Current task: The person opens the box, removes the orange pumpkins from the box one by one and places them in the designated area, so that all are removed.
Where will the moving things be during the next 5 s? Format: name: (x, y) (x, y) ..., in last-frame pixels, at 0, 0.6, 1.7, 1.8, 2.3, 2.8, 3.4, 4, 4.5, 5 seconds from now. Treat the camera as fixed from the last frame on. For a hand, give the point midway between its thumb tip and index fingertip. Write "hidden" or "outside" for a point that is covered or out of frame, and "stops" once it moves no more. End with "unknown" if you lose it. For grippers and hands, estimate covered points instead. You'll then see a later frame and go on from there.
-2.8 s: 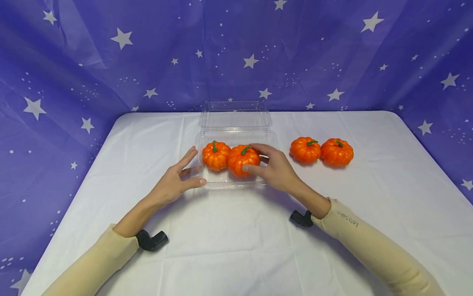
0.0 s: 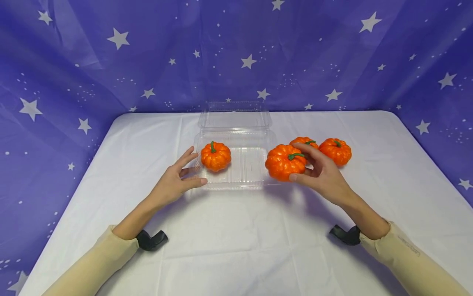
orange pumpkin with green stem: (285, 163) (304, 163) (307, 174) stops
right hand: (290, 160) (310, 161) (310, 174) (311, 174) (311, 173) (312, 173) (315, 162) (279, 154) (239, 153) (218, 151)

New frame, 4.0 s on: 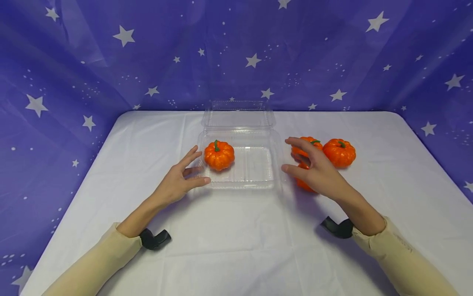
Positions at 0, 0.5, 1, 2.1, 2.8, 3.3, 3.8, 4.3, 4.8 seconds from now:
orange pumpkin with green stem: (220, 155) (220, 155) (220, 155) (219, 155) (218, 158) (223, 151) (223, 149) (225, 150) (237, 154)
right hand: (283, 154) (243, 152) (222, 150) (219, 153) (218, 158) (221, 149) (222, 145) (225, 143) (237, 148)

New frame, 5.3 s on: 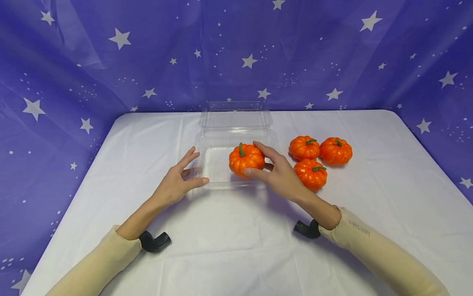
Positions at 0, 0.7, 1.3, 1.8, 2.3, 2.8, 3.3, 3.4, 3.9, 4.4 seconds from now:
orange pumpkin with green stem: (247, 161) (278, 166) (314, 171) (334, 166) (349, 166) (353, 168) (347, 175) (347, 176) (344, 178) (343, 179)
right hand: (248, 154) (281, 162) (318, 166) (337, 164) (352, 165) (357, 166) (351, 172) (351, 172) (347, 175) (348, 175)

